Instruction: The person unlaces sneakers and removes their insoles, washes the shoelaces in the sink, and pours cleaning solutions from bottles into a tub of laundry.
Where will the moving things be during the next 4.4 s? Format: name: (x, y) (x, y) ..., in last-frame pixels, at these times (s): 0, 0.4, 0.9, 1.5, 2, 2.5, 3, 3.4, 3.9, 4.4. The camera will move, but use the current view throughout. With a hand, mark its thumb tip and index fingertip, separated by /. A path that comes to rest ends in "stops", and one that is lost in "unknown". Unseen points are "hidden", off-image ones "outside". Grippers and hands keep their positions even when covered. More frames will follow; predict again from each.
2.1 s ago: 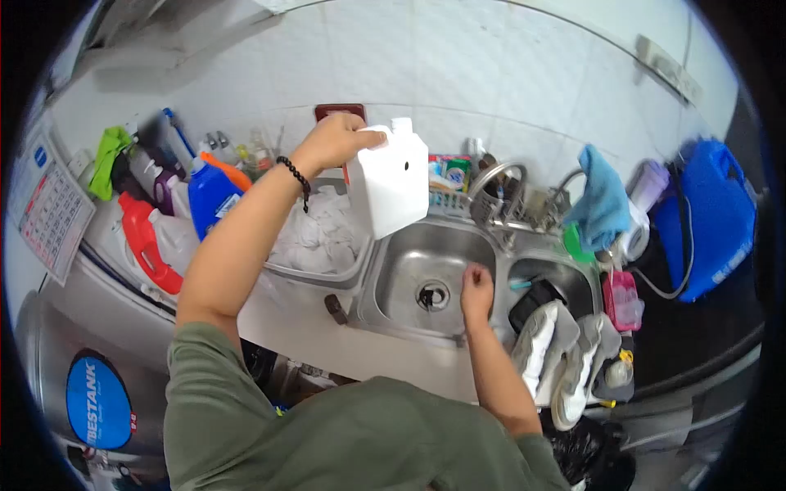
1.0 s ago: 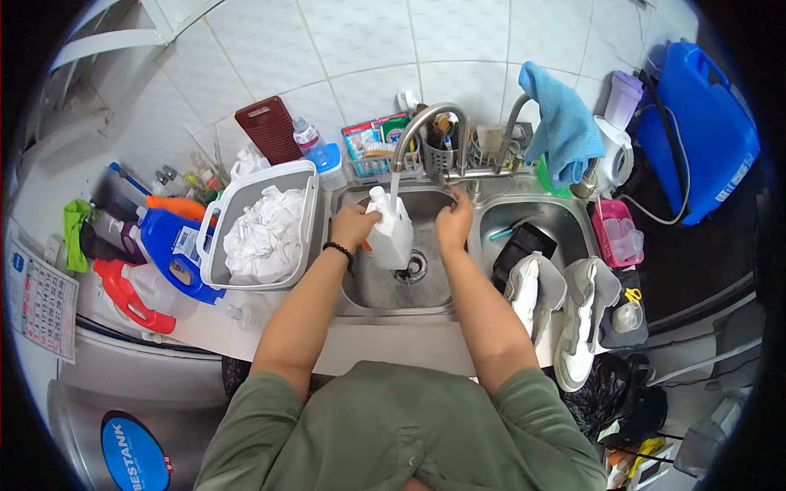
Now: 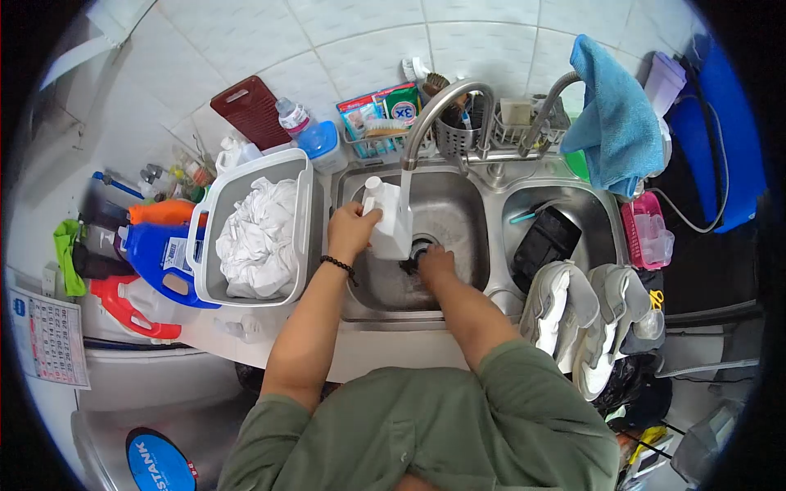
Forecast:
white plastic jug with orange label: (388, 221) (399, 232) (399, 242) (404, 240) (415, 248) (405, 260) (392, 239) (408, 210) (417, 240) (398, 232)
small white screw cap: (373, 184) (388, 192) (390, 201) (400, 198) (420, 214) (414, 206) (407, 198) (402, 191) hidden hidden
round metal sink strainer: (421, 249) (456, 228) (443, 213) (468, 213) (450, 242) (443, 258) (437, 271) stops
left hand: (377, 211)/(368, 217) (388, 219)/(380, 222) (391, 230)/(381, 231) (395, 228)/(386, 229) (414, 240)/(399, 237) (410, 243)/(394, 241) (392, 219)/(383, 225) (407, 217)/(399, 204) (392, 195)/(386, 184) (396, 220)/(412, 217)
right hand: (422, 273)/(428, 262) (462, 230)/(463, 232) (458, 214)/(454, 220) (487, 215)/(481, 221) (462, 231)/(464, 235) (423, 234)/(421, 212) (379, 194)/(388, 183) (421, 200)/(427, 194) (418, 204)/(417, 196) (399, 221)/(413, 195)

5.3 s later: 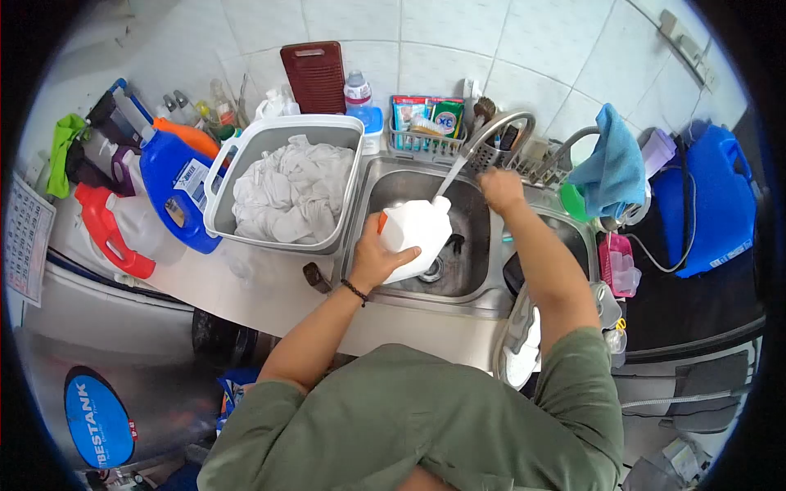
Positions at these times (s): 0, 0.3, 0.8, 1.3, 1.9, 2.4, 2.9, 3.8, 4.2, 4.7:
white plastic jug with orange label: (414, 236) (411, 243) (409, 254) (382, 291) (435, 311) (436, 314) (448, 319) (460, 329) (479, 341) (485, 336)
small white screw cap: (441, 204) (437, 214) (434, 220) (399, 277) hidden hidden (540, 306) (576, 370) hidden hidden
round metal sink strainer: (430, 270) (430, 270) (430, 270) (416, 245) stops
left hand: (415, 252)/(390, 218) (412, 261)/(386, 227) (413, 274)/(381, 239) (381, 322)/(353, 279) (440, 340)/(429, 289) (438, 339)/(429, 289) (446, 347)/(426, 303) (436, 362)/(433, 315) (430, 359)/(446, 334) (441, 353)/(463, 336)
right hand: (487, 184)/(486, 184) (487, 157)/(494, 160) (446, 219)/(455, 221) (416, 248)/(427, 244) (467, 286)/(484, 298) (475, 312)/(492, 310) (580, 331)/(590, 308) (578, 371)/(588, 364) (447, 375)/(508, 342) (458, 365)/(513, 344)

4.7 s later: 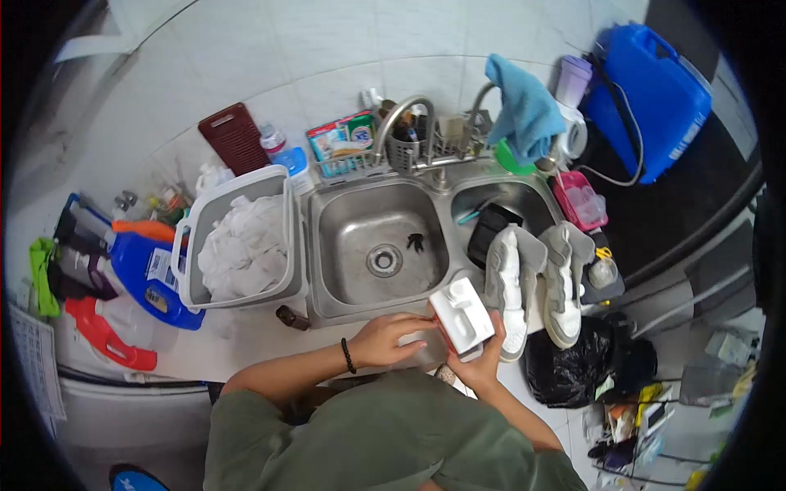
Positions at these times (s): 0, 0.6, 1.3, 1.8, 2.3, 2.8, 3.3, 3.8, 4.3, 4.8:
white plastic jug with orange label: (462, 317) (458, 319) (451, 323) (435, 303) (453, 324) (449, 319) (445, 317) (448, 308) (428, 293) (495, 278)
small brown bottle: (292, 318) (292, 318) (292, 318) (292, 318) (292, 318) (292, 318) (292, 318) (292, 318) (315, 313) (289, 323)
left hand: (421, 347)/(435, 324) (264, 170)/(264, 160) (246, 173)/(250, 171) (245, 193)/(250, 185) (238, 160)/(234, 154) (366, 297)/(386, 255) (433, 336)/(425, 281) (345, 345)/(317, 331) (329, 319)/(305, 303) (306, 324)/(282, 312)
right hand: (447, 353)/(492, 314) (450, 353)/(487, 312) (441, 346)/(480, 314) (433, 328)/(454, 295) (440, 349)/(479, 316) (434, 355)/(474, 308) (439, 350)/(474, 307) (435, 338)/(470, 300) (428, 319)/(458, 276) (480, 311)/(532, 269)

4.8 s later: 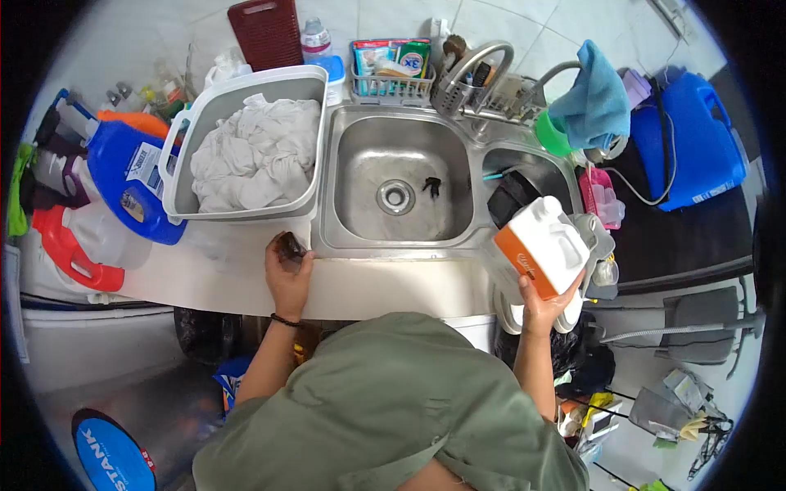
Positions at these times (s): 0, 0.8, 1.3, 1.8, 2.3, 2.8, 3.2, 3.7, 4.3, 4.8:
white plastic jug with orange label: (542, 248) (549, 270) (481, 245) (477, 249) (470, 283) stops
small brown bottle: (290, 248) (411, 223) (407, 218) (394, 228) (318, 238) (285, 239) (306, 241) hidden hidden (273, 282)
clear spray bottle: (218, 249) (218, 249) (218, 249) (218, 249) (218, 249) (218, 249) (218, 249) (220, 252) (223, 255) (285, 314)
left hand: (310, 253)/(284, 234) (402, 241)/(416, 202) (397, 237)/(409, 199) (396, 245)/(405, 207) (333, 250)/(322, 219) (302, 242)/(277, 224) (293, 260)/(263, 245) (176, 217)/(162, 189) (248, 263)/(231, 251) (298, 339)/(297, 303)
right hand: (519, 277)/(572, 250) (527, 302)/(581, 263) (482, 278)/(512, 227) (468, 284)/(508, 237) (455, 313)/(495, 276) (534, 322)/(556, 293) (601, 360)/(609, 343) (381, 258)/(359, 230) (296, 247)/(274, 241) (293, 287)/(260, 276)

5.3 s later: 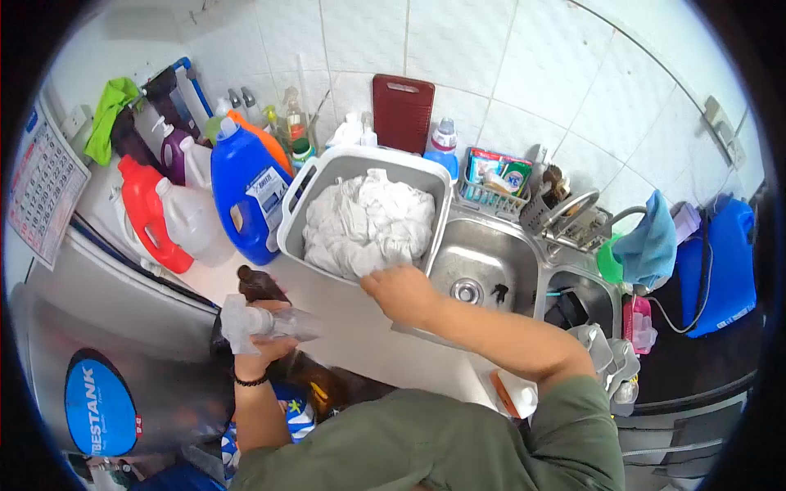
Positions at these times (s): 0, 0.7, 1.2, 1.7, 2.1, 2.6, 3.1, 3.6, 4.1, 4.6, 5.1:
small brown bottle: (260, 286) (276, 245) (278, 250) (276, 252) (268, 246) (271, 193) (230, 237) (335, 295) (344, 303) (344, 303) (338, 304)
clear spray bottle: (264, 324) (302, 270) (310, 271) (316, 264) (314, 249) (307, 187) (262, 241) (363, 312) (376, 323) (374, 315) (372, 315)
grey and white tub of laundry: (366, 218) (364, 253) (364, 253) (364, 253) (364, 253) (369, 213) (362, 207) stops
small clear plastic cup: hidden hidden hidden (403, 174) (409, 225) (387, 211) (411, 267) (431, 316) (448, 356) (438, 364) (438, 364)
left hand: (298, 347)/(281, 304) (309, 288)/(303, 253) (309, 290)/(305, 254) (312, 285)/(302, 251) (311, 270)/(292, 239) (314, 210)/(293, 190) (291, 254)/(264, 236) (375, 324)/(358, 304) (378, 334)/(364, 306) (380, 333)/(363, 314) (378, 337)/(357, 309)
right hand: (377, 295)/(371, 285) (394, 165)/(392, 162) (407, 179)/(410, 180) (394, 167)/(403, 167) (403, 236)/(403, 215) (388, 223)/(385, 195) (416, 325)/(413, 310) (453, 372)/(455, 354) (458, 377)/(452, 366) (458, 398)/(457, 370) (515, 415)/(574, 386)

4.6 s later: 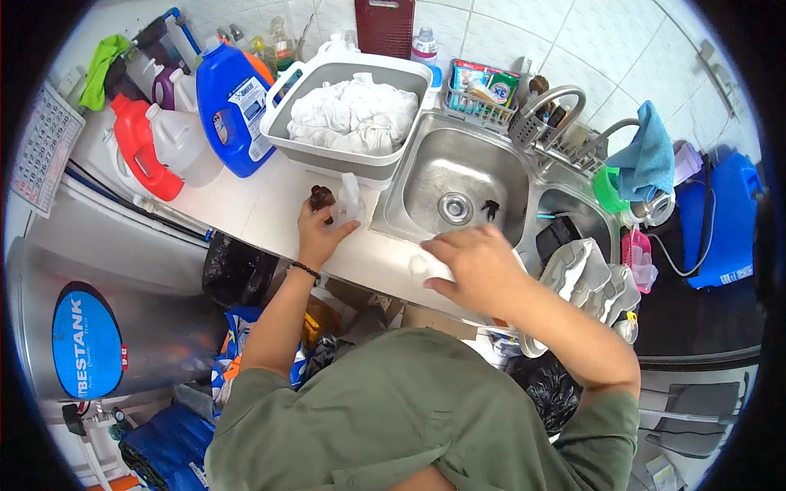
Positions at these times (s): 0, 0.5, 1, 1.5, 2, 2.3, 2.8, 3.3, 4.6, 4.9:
white plastic jug with orange label: (503, 294) (503, 294) (505, 279) (499, 269) (513, 250) (540, 231) (574, 234) (586, 240) stops
small brown bottle: (321, 198) (315, 199) (305, 202) stops
small clear plastic cup: (419, 266) (419, 266) (419, 266) (428, 255) (456, 239) (475, 237) (511, 250) (518, 259) stops
left hand: (356, 228)/(339, 209) (355, 233)/(333, 203) (333, 249)/(298, 223) (438, 266)/(433, 230) (455, 251)/(465, 200) (480, 251)/(485, 196) (508, 267)/(519, 212) (517, 277)/(529, 221) (520, 281)/(532, 235) (521, 281)/(533, 233)
right hand: (433, 285)/(430, 250) (503, 322)/(569, 291) (483, 300)/(526, 282) (490, 299)/(532, 264) (522, 281)/(520, 244) (543, 262)/(526, 239) (569, 280)/(547, 264) (577, 293)/(554, 276) (582, 290)/(558, 274) (585, 286)/(560, 270)

